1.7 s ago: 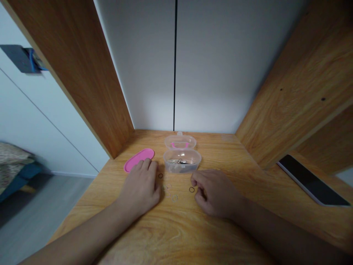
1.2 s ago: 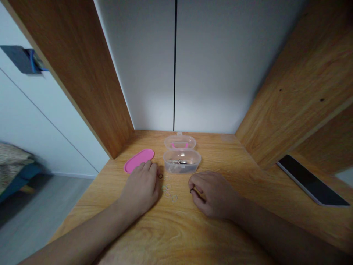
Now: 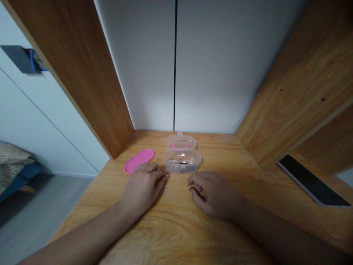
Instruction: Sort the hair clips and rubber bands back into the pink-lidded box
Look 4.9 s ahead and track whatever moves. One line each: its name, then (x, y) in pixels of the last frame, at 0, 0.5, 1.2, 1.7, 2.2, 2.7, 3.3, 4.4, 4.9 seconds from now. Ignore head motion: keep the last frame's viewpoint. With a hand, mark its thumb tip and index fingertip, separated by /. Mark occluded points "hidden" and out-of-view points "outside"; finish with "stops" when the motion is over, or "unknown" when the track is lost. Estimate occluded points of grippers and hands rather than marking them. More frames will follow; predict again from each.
pink oval tray: (139, 160) (139, 160) (139, 160) (139, 160) (145, 155) (152, 156) (177, 173) (186, 156) (186, 157)
left hand: (166, 176)/(166, 178) (166, 179)/(170, 179) (166, 182)/(165, 182) (163, 182)/(167, 181) (149, 168)/(149, 154) (151, 162)/(151, 146) (172, 191)/(174, 170) (171, 185)/(170, 154) (170, 185)/(171, 156)
right hand: (196, 191)/(191, 188) (193, 188)/(186, 187) (193, 188)/(191, 189) (193, 188)/(187, 188) (193, 186)/(188, 188) (193, 186)/(187, 185) (197, 178)/(193, 178) (198, 163)/(195, 163) (197, 166)/(195, 166)

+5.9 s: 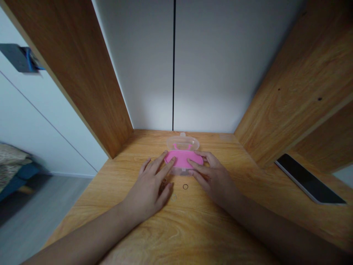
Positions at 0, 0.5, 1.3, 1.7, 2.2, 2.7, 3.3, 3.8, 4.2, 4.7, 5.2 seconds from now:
left hand: (169, 182)/(177, 160) (170, 186)/(176, 159) (162, 193)/(166, 189) (163, 191)/(167, 189) (165, 188)/(167, 188) (161, 190)/(166, 186) (161, 191)/(166, 187) (161, 190)/(166, 188) (164, 190)/(167, 191) (167, 189)/(173, 189) (169, 190)/(173, 190)
right hand: (193, 170)/(185, 161) (194, 173)/(187, 156) (200, 190)/(185, 189) (199, 191)/(185, 192) (199, 191)/(185, 192) (198, 192)/(184, 192) (198, 192)/(183, 192) (196, 192)/(184, 193) (197, 193)/(185, 195) (192, 197)/(181, 200) (190, 210)/(175, 208)

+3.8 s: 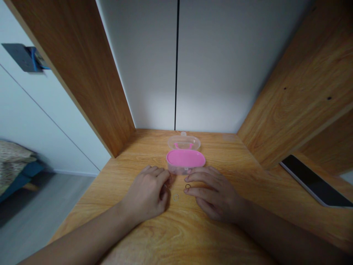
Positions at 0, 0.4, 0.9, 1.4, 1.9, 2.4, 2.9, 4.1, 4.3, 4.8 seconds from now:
pale blue rubber band: (176, 197) (176, 197) (176, 197) (177, 197) (179, 192) (178, 181) (177, 186) (184, 199) stops
left hand: (163, 190)/(168, 188) (166, 190)/(170, 191) (170, 189)/(175, 189) (172, 190)/(176, 190) (173, 188)/(179, 188) (175, 184)/(176, 185) (176, 188)/(175, 188) (186, 201)/(186, 202) (185, 202)/(188, 202) (182, 199)/(187, 196)
right hand: (200, 193)/(187, 194) (200, 193)/(188, 195) (195, 198)/(183, 200) (193, 210)/(178, 208) (194, 206)/(181, 203) (195, 197)/(180, 189) (195, 200)/(178, 193) (192, 204)/(182, 201) (193, 203)/(184, 201) (190, 202)/(189, 202)

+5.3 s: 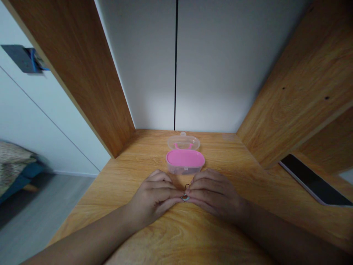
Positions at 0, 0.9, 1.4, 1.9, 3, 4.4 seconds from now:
pale blue rubber band: (185, 198) (198, 168) (199, 162) stops
left hand: (181, 201)/(188, 196) (179, 195)/(186, 192) (174, 186)/(180, 183) (169, 188)/(170, 183) (176, 197)/(177, 198) (178, 202)/(176, 208)
right hand: (189, 200)/(189, 199) (201, 169)/(200, 166) (201, 161)/(201, 158) (205, 168)/(199, 165) (193, 195)/(186, 196) (192, 201)/(187, 200)

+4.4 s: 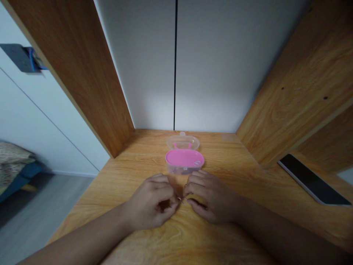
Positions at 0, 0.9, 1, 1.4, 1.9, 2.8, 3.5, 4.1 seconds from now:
left hand: (177, 202)/(175, 207) (181, 201)/(188, 197) (183, 203)/(189, 198) (182, 202)/(187, 196) (184, 205)/(190, 197) (180, 200)/(191, 192) (182, 199)/(186, 194) (180, 197)/(184, 196)
right hand: (191, 201)/(186, 199) (189, 200)/(184, 200) (188, 200)/(185, 200) (190, 201)/(186, 201) (189, 201)/(186, 202) (187, 199)/(183, 197) (187, 196)/(185, 197) (187, 196)/(184, 192)

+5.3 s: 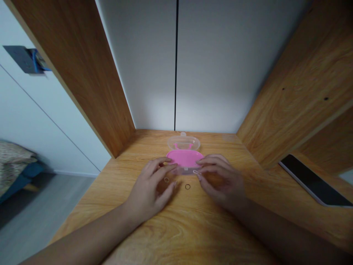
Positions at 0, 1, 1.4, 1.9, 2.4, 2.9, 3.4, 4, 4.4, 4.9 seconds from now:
pink rubber band: (196, 172) (199, 159) stops
pale yellow rubber band: (167, 180) (167, 180) (167, 180) (167, 180) (170, 181) (183, 193) (186, 202) (184, 197) stops
left hand: (174, 182)/(178, 166) (174, 186)/(179, 165) (173, 185)/(176, 159) (167, 181)/(166, 177) (173, 184)/(172, 185) (180, 194)/(179, 195) (185, 208)/(184, 201) (182, 200)/(183, 199) stops
right hand: (200, 175)/(199, 174) (202, 160)/(202, 157) (205, 162)/(201, 158) (203, 186)/(195, 186) (202, 190)/(195, 190) (191, 196)/(189, 196) (190, 202)/(189, 202) (191, 200)/(186, 199) stops

